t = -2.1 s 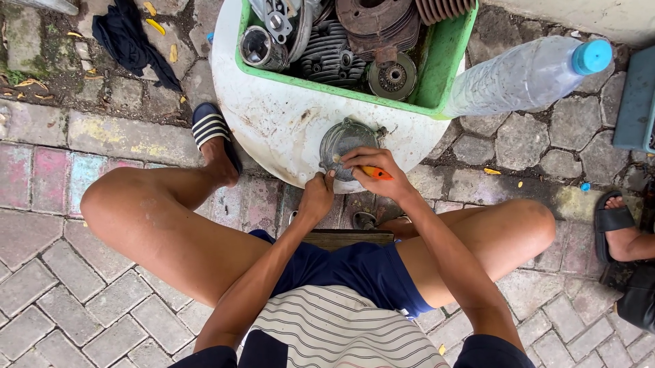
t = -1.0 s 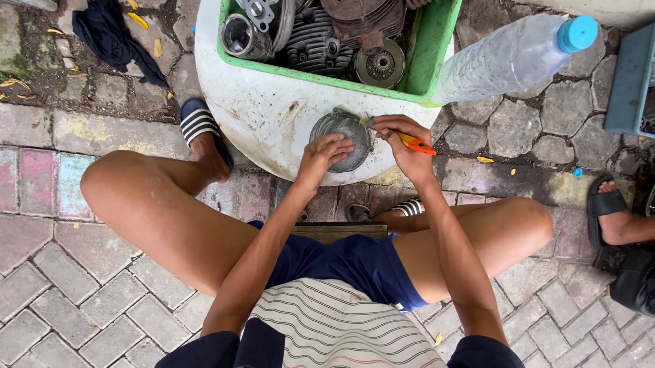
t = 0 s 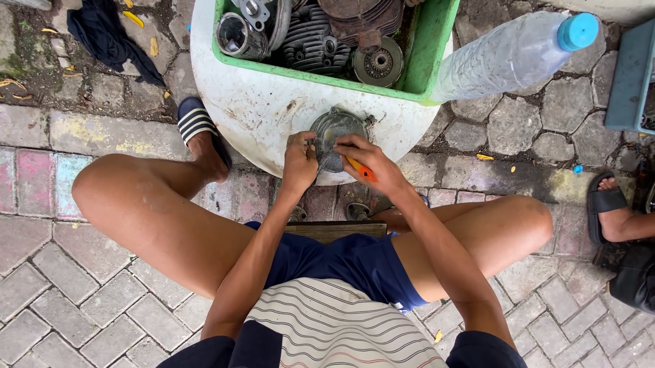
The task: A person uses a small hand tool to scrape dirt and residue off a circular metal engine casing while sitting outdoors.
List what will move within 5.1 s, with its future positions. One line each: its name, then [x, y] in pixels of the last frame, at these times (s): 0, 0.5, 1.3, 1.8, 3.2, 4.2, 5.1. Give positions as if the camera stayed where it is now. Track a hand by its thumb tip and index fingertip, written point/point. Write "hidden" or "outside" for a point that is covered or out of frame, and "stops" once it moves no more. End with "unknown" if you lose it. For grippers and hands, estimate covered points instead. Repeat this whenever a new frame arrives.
small brush with orange handle: [354, 164] [344, 158] [353, 149] [359, 170] [367, 177] [373, 157] [359, 143]
left hand: [307, 146]/[312, 134] [323, 165]/[310, 139] stops
right hand: [342, 161]/[332, 152] [334, 158]/[325, 151] [343, 151]/[333, 148] [345, 170]/[335, 168] [356, 170]/[347, 164] [360, 150]/[350, 146] [345, 135]/[333, 130]

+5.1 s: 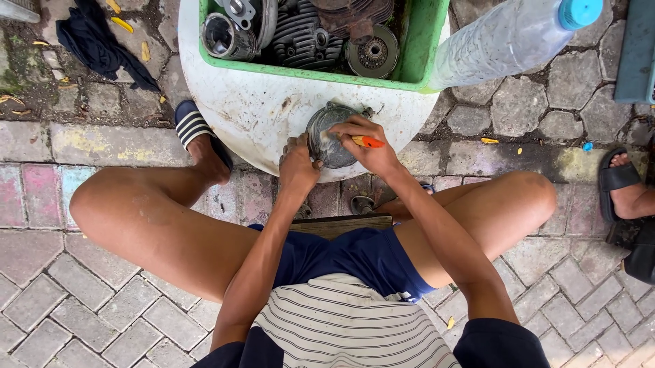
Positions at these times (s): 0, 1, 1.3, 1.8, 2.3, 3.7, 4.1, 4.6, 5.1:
small brush with orange handle: [356, 139] [368, 150] [375, 156] [377, 161] [373, 160] [364, 153] [364, 135] [356, 136] [371, 132]
left hand: [321, 161]/[304, 135] [335, 158]/[319, 122] [337, 156]/[321, 119] [340, 154]/[321, 117] [339, 154]/[322, 118] [318, 145]/[312, 121] [323, 147]/[318, 125] [320, 166]/[315, 150] [335, 160]/[323, 138]
right hand: [342, 132]/[329, 127] [355, 144]/[342, 140] [364, 150]/[351, 144] [364, 155]/[353, 152] [365, 152]/[352, 146] [352, 152]/[347, 138] [353, 132]/[350, 116] [343, 132]/[337, 121] [357, 128]/[347, 120]

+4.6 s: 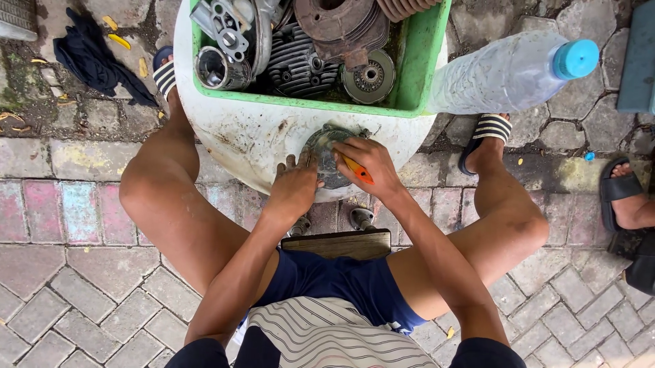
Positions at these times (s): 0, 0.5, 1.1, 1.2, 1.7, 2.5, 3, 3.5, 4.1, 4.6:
small brush with orange handle: [351, 164] [366, 160] [379, 145] [380, 142] [369, 138] [377, 135] [386, 143] [367, 153] [359, 167] [347, 171]
left hand: [317, 185]/[312, 168] [331, 182]/[320, 159] [342, 187]/[326, 160] [342, 189]/[326, 160] [339, 188]/[323, 164] [343, 191]/[324, 164] [342, 190]/[324, 163] [341, 189]/[324, 166] [330, 195]/[313, 169] [330, 195]/[310, 168]
right hand: [338, 159]/[332, 148] [352, 155]/[342, 147] [365, 137]/[358, 130] [362, 132]/[354, 124] [354, 129]/[348, 138] [372, 131]/[379, 152] [370, 133]/[362, 149] [350, 142]/[349, 157] [341, 159]/[332, 156] [331, 167]/[326, 167]

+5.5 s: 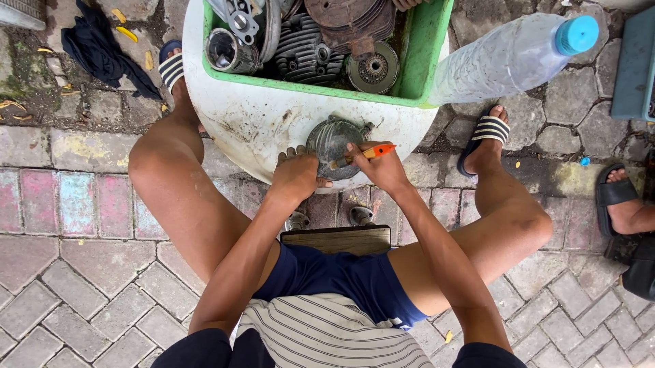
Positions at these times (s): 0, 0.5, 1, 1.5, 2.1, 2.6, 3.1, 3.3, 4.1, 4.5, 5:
small brush with orange handle: [364, 154] [376, 149] [373, 154] [369, 167] [371, 154] [369, 155] [375, 151] [371, 156] [367, 156] [376, 156] [374, 139]
right hand: [346, 148]/[353, 169] [357, 145]/[355, 136] [361, 159]/[355, 150] [359, 170]/[354, 164] [355, 147]/[346, 138] [353, 152]/[346, 147] [353, 144]/[348, 148] [351, 150]/[347, 151] [351, 156]/[346, 153] [356, 146]/[359, 159] [363, 128]/[358, 145]

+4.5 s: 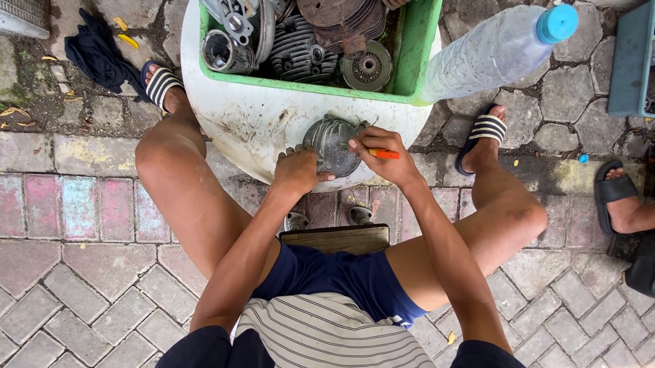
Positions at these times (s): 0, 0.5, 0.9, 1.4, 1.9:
small brush with orange handle: [369, 151] [368, 135] [377, 129] [387, 131] [363, 150]
left hand: [334, 176]/[311, 156] [335, 178]/[311, 159] [331, 179]/[309, 159] [333, 180]/[309, 160] [335, 181]/[311, 175]
right hand: [350, 142]/[353, 155] [357, 124]/[353, 142] [366, 116]/[361, 134] [370, 118]/[367, 120] [351, 149]/[341, 144]

